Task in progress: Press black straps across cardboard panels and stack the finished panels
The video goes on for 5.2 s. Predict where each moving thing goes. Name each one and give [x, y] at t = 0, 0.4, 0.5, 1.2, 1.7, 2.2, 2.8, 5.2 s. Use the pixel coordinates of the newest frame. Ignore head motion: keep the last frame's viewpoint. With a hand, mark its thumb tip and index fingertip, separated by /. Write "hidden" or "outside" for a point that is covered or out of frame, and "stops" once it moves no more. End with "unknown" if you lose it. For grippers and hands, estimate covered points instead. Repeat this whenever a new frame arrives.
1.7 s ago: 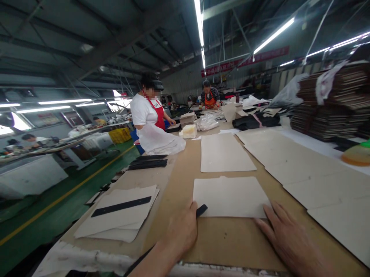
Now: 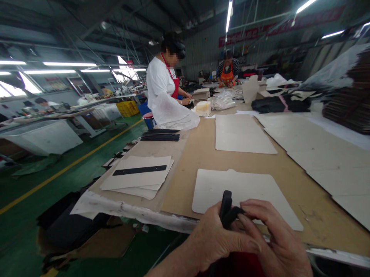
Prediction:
black strap: [233, 215] [243, 224] [250, 228] [236, 192] [232, 191] [232, 192] [235, 192] [138, 175]
bunch of black straps: [225, 205] [228, 210] [226, 214] [191, 182] [194, 182] [195, 182] [195, 184] [201, 180]
left hand: [265, 254]/[246, 227] [256, 235]/[246, 227] [252, 237]/[247, 235] [202, 192]/[200, 192] [203, 189]/[201, 190] [203, 189]/[201, 189] [203, 192]/[202, 193] [201, 188]/[200, 183]
right hand: [245, 220]/[242, 214] [254, 229]/[249, 222] [255, 234]/[246, 229] [282, 194]/[276, 191] [274, 191]/[269, 191] [274, 192]/[268, 191] [273, 193]/[270, 194] [271, 196]/[272, 197]

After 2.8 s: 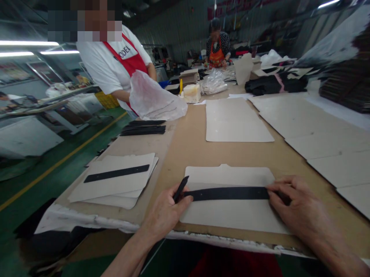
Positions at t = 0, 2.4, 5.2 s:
black strap: [228, 193] [114, 180] [114, 180]
bunch of black straps: [180, 189] [188, 181] [213, 135]
left hand: [189, 198]/[189, 198] [189, 191]/[187, 184] [211, 145]/[208, 141]
right hand: [270, 191]/[267, 190] [267, 191]/[268, 191] [251, 140]/[259, 136]

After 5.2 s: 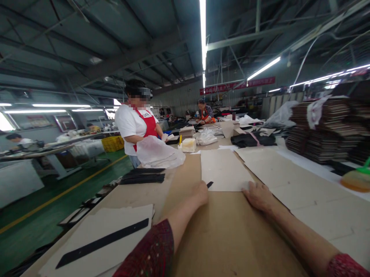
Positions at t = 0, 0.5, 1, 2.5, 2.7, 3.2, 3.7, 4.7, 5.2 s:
cardboard panel: [228, 179] [230, 215] [235, 256] stops
black strap: hidden hidden hidden [242, 273] [234, 249] [228, 252] [229, 254] [238, 272] [228, 252]
bunch of black straps: [209, 185] [202, 237] outside [177, 263] [181, 240] [182, 240] [181, 240] [182, 254] [179, 241]
left hand: [208, 195]/[206, 191] [190, 247]/[197, 231] outside outside [193, 253]/[190, 250] [196, 249]/[192, 250] [198, 252]/[191, 255] [197, 270]/[191, 275] [197, 247]/[190, 257]
right hand: [244, 189]/[250, 185] [263, 245]/[259, 229] outside [291, 265]/[284, 253] [279, 246]/[275, 241] [271, 245]/[275, 250] [274, 247]/[277, 251] [281, 252]/[284, 260] [270, 241]/[273, 247]

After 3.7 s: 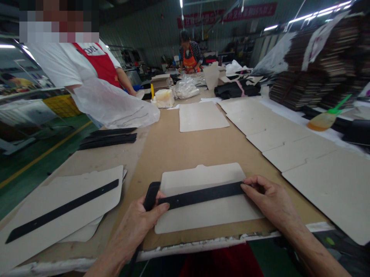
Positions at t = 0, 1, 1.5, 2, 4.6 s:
black strap: [202, 195] [209, 206] [202, 194] [202, 195] [212, 192]
bunch of black straps: [151, 196] [153, 208] [150, 197] [152, 195] [162, 189]
left hand: [170, 203]/[165, 204] [168, 218]/[164, 220] [169, 199]/[164, 206] [171, 197]/[166, 204] [166, 198]/[165, 191]

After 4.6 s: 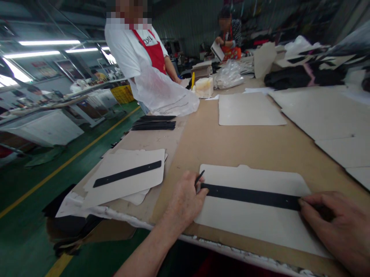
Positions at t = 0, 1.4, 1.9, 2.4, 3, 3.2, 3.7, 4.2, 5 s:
cardboard panel: [256, 205] [247, 185] [124, 155] [128, 172] stops
black strap: [252, 197] [250, 185] [110, 153] [123, 175] stops
bunch of black straps: [199, 178] [203, 195] [59, 175] [95, 160] [209, 108] [216, 111] [216, 108] [218, 107] [220, 100]
left hand: [203, 189]/[202, 182] [182, 203]/[190, 196] [43, 181]/[74, 163] [98, 162]/[100, 169] [208, 113]/[206, 115] [218, 114]/[215, 117] [220, 112]/[215, 113] [219, 111]/[218, 110] [221, 104]/[218, 104]

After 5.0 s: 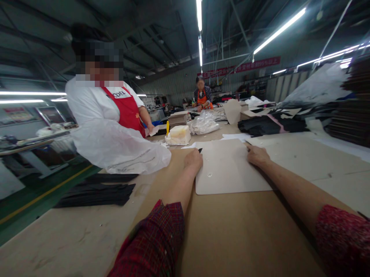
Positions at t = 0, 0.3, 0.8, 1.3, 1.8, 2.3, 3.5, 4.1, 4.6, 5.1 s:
bunch of black straps: [199, 151] [199, 151] [198, 155] [190, 174] [188, 204] [185, 276] hidden hidden hidden hidden
batch of overlapping cardboard panels: [230, 165] [229, 166] [227, 170] [228, 193] [241, 235] outside hidden hidden hidden hidden
left hand: [201, 155]/[198, 154] [199, 155]/[199, 154] [198, 159]/[198, 156] [190, 177]/[192, 175] [182, 211]/[189, 205] outside/[188, 270] unknown
right hand: [250, 152]/[245, 145] [250, 153]/[246, 146] [251, 158]/[247, 151] [261, 174]/[252, 167] [290, 211]/[278, 200] unknown

